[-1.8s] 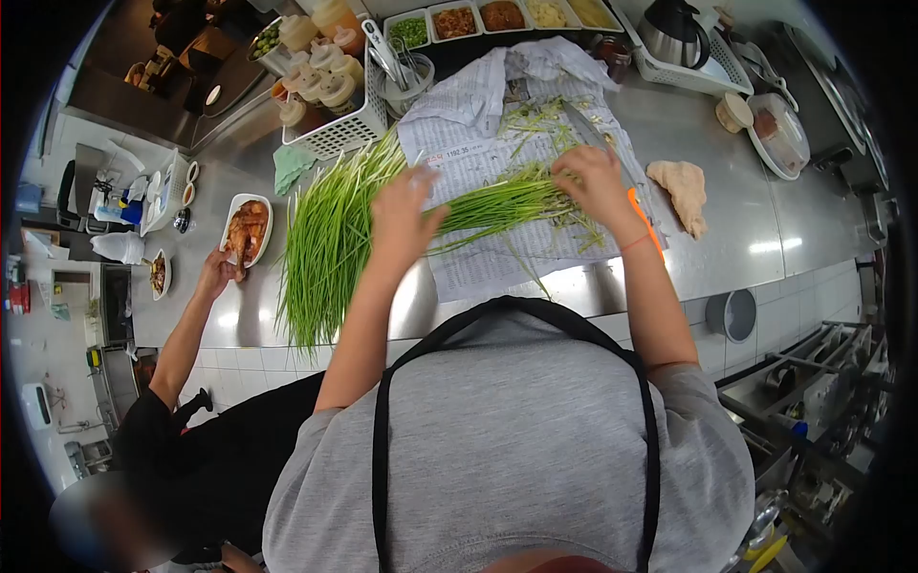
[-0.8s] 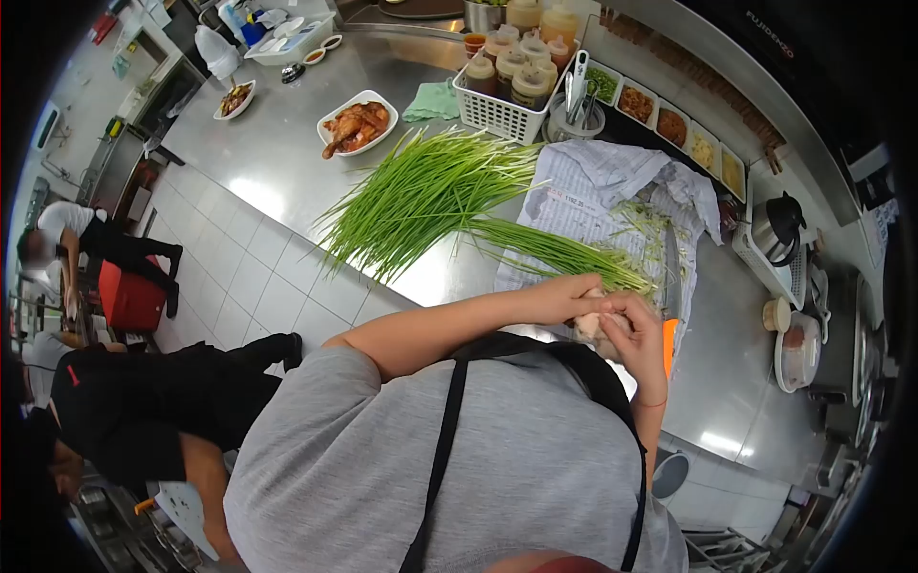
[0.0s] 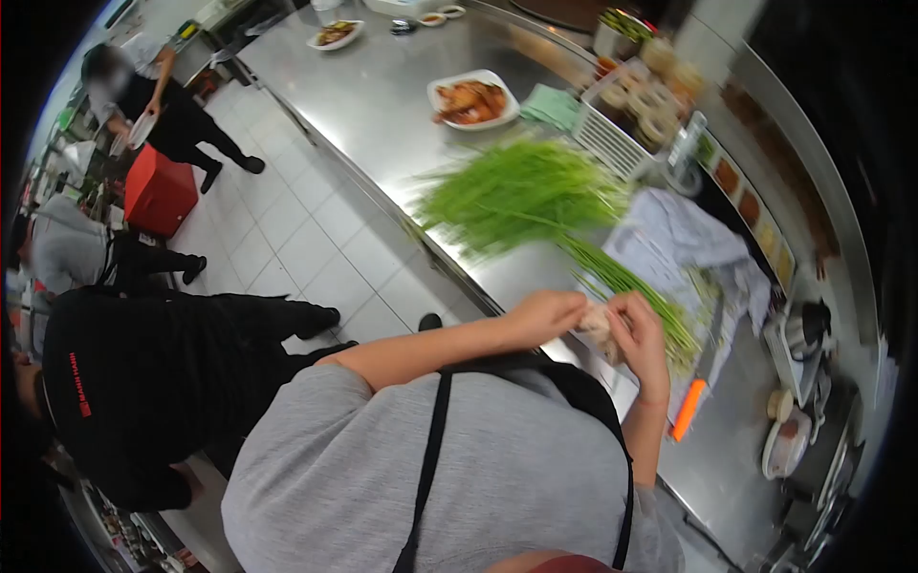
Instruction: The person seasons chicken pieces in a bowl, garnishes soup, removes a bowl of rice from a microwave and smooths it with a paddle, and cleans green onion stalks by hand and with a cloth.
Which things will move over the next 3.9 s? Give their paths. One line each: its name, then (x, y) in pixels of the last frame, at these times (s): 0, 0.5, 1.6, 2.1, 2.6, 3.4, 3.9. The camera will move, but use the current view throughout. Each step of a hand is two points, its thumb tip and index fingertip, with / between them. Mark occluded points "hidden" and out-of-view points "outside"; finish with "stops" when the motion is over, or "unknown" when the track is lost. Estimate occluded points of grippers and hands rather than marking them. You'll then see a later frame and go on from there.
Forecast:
beige cloth: (598, 327) (553, 251) stops
white square bowl of chicken pieces: (472, 102) (472, 102) (472, 102) (472, 102) (472, 102) (471, 105) (457, 126)
left hand: (586, 313)/(574, 315) (472, 171)/(478, 153) (435, 119)/(430, 108) (441, 116)/(437, 105) (439, 111)/(435, 94) (435, 112)/(423, 96) (431, 156)/(416, 135)
right hand: (609, 316)/(614, 313) (571, 249)/(566, 239) (507, 146)/(512, 142) (518, 109)/(519, 107) (525, 108)/(525, 106) (573, 91)/(576, 88) (695, 151)/(711, 162)

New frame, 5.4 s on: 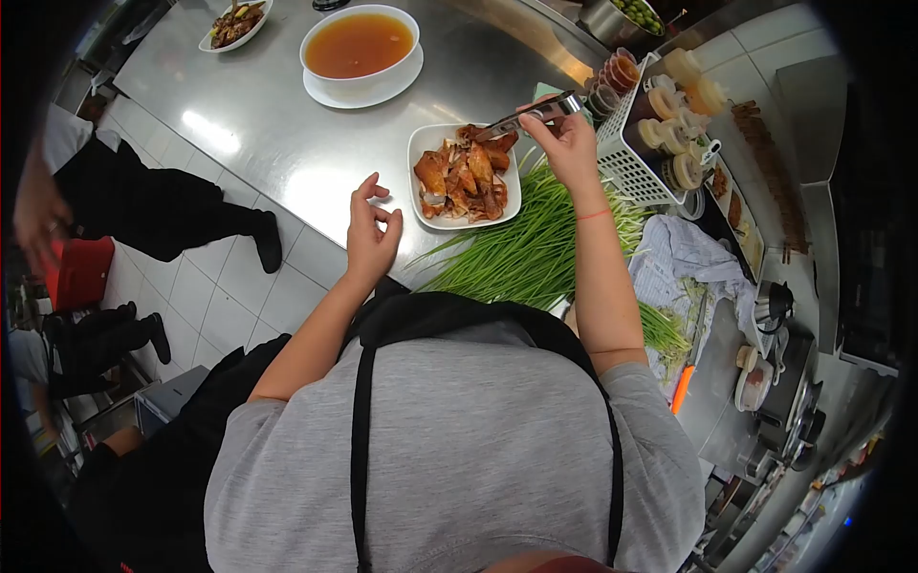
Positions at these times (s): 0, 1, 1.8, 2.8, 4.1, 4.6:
metal tongs: (531, 113) (487, 152) (558, 102) (527, 137) (633, 120) (755, 211)
left hand: (398, 214)/(374, 176) (407, 212)/(384, 177) (407, 214)/(385, 178) (408, 214)/(389, 179) stops
right hand: (522, 118)/(532, 108) (482, 167)/(474, 135) (548, 101)/(563, 95) (517, 137)/(528, 126) (612, 122)/(638, 111) (751, 194)/(761, 210)

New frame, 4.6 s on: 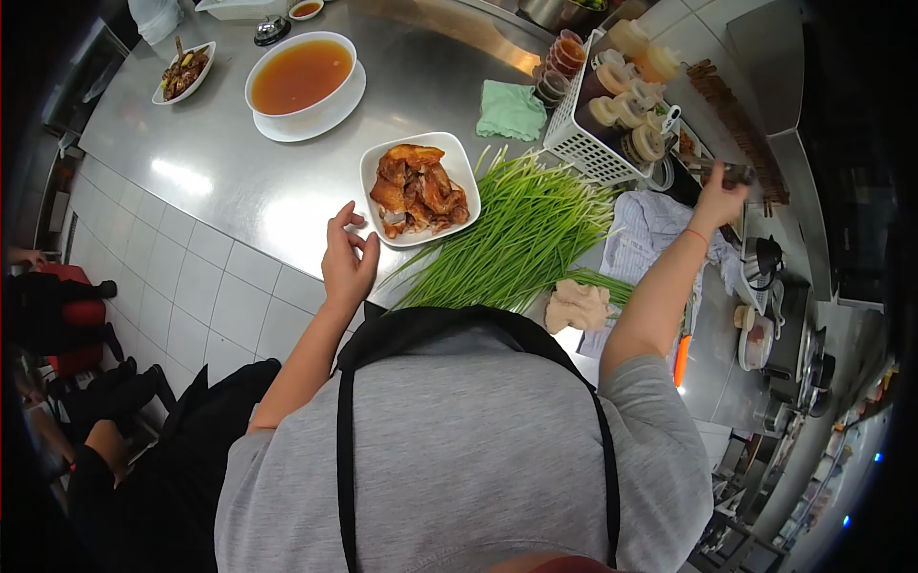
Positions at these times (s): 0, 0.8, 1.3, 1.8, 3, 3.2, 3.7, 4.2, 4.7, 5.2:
green cloth: (511, 110) (496, 103) (453, 125) (457, 132) (457, 132) (457, 132) (457, 132) (457, 132) (457, 132) (480, 130)
squeeze bottle of brown sauce: (597, 115) (597, 115) (597, 115) (595, 116) (462, 152) (474, 154) (500, 171) (633, 103) (604, 119) (597, 114)
left hand: (374, 237)/(352, 205) (361, 166)/(369, 165) (361, 170)/(365, 165) (354, 172)/(358, 164) (352, 173)/(339, 157) (352, 174)/(340, 157) (353, 174)/(342, 156) (353, 173)/(344, 156) (450, 94)/(452, 83) (467, 111)/(475, 106)
right hand: (718, 156)/(731, 170) (484, 123)/(477, 108) (479, 131)/(471, 121) (576, 119)/(611, 110) (458, 191)/(463, 147) (472, 190)/(481, 150) (494, 207)/(498, 169) (599, 96)/(632, 85) (602, 126)/(627, 117) (619, 149)/(650, 145)

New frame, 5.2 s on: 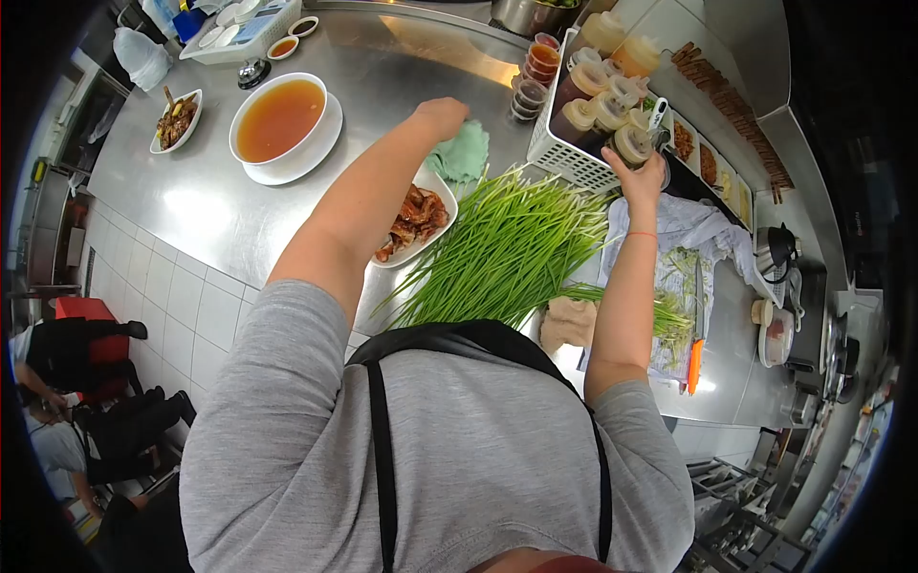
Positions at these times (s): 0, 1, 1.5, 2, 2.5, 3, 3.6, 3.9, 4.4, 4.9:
white square bowl of chicken pieces: (413, 218) (413, 218) (413, 218) (413, 218) (397, 204) (395, 206) (395, 201) (395, 137) (412, 70) (418, 53)
squeeze bottle of dark sauce: (631, 146) (466, 176) (447, 184) (473, 180) (570, 189) (662, 140) (631, 146) stops
left hand: (445, 133)/(454, 125) (304, 245)/(293, 230) (300, 242)/(290, 229) (300, 244)/(291, 231) (375, 261)/(369, 249) (370, 258)/(362, 246) (341, 208)/(351, 201) (343, 150)/(350, 142) (379, 81)/(376, 80) (387, 111)/(371, 108)
right hand: (604, 153)/(638, 143) (465, 204)/(462, 161) (446, 218)/(437, 170) (465, 215)/(463, 167) (547, 192)/(562, 141) (624, 132)/(672, 130) (613, 150)/(646, 149) (543, 152)/(554, 150) (680, 120)/(682, 122) (656, 109)/(654, 106)

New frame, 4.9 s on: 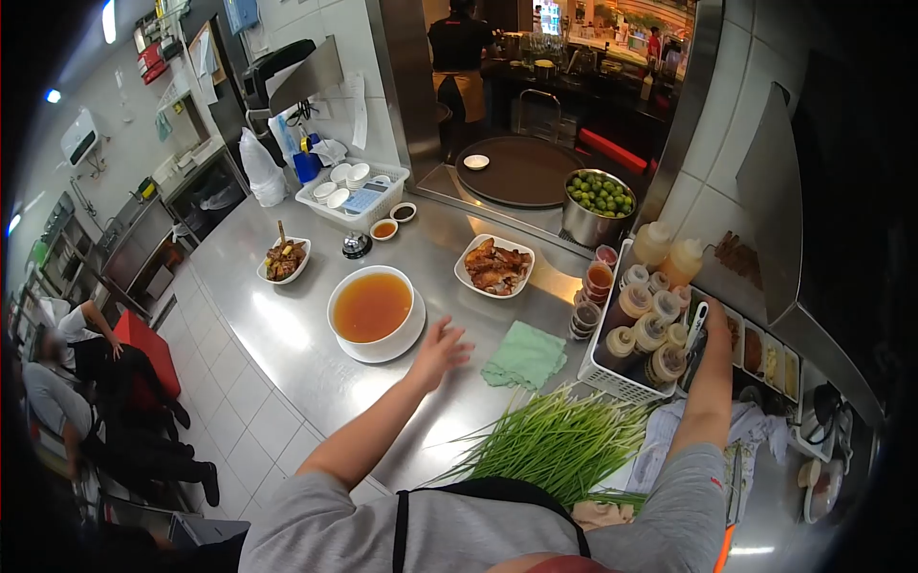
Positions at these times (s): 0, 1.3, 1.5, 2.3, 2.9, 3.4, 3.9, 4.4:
left hand: (459, 330)/(449, 319) (353, 417)/(341, 397) (353, 417)/(341, 396) (356, 417)/(345, 398) (358, 415)/(350, 396) (358, 413)/(351, 397) (356, 415)/(350, 399) (354, 411)/(344, 393)
right hand: (704, 305)/(702, 301) (647, 261)/(646, 255) (450, 273)/(448, 268) (391, 295)/(385, 275) (735, 306)/(733, 302) (723, 316)/(725, 316) (724, 333)/(727, 330) (723, 288)/(726, 279)

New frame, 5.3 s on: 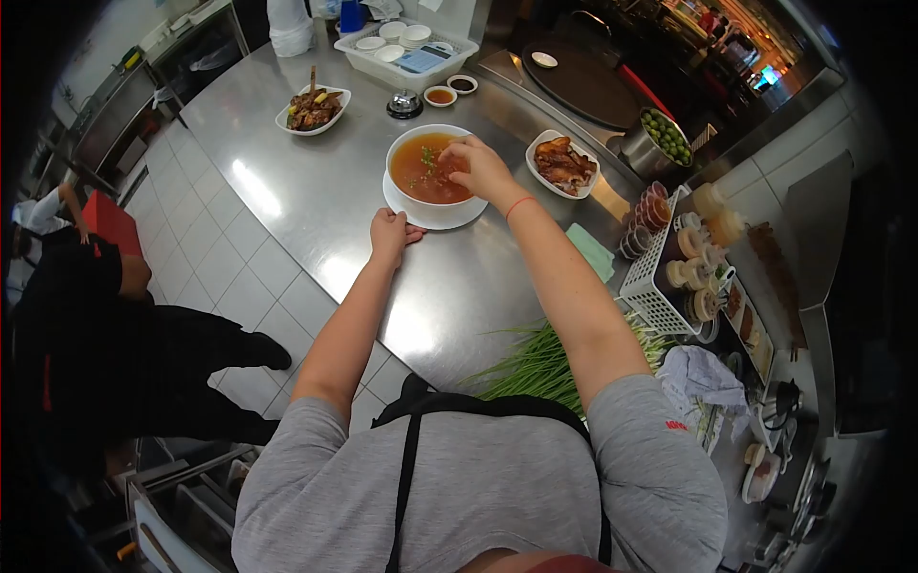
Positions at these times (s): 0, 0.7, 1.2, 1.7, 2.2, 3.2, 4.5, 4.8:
white square bowl of chicken pieces: (562, 165) (562, 164) (574, 152) stops
green cloth: (591, 254) (591, 254) (591, 254) (591, 254) (580, 255) (577, 247) (592, 217) (594, 217)
white bowl of soup on a saucer: (433, 170) (470, 138) (494, 118) (507, 107) stops
white bowl of braised meat: (313, 110) (313, 110) (313, 110) (313, 110) (313, 110) (413, 166) (510, 169) (510, 169)
left hand: (403, 211)/(404, 212) (434, 172)/(434, 173) (461, 149)/(461, 151) (473, 133)/(470, 133) (336, 119)/(331, 129) (377, 191)/(382, 189) (448, 122)/(430, 103) (421, 97)/(413, 73)
right hand: (451, 173)/(447, 162) (554, 184)/(549, 182) (562, 168)/(559, 166) (538, 191)/(540, 195) (567, 259)/(576, 249) (593, 232)/(597, 228) (590, 211)/(592, 208) (590, 210)/(592, 208)

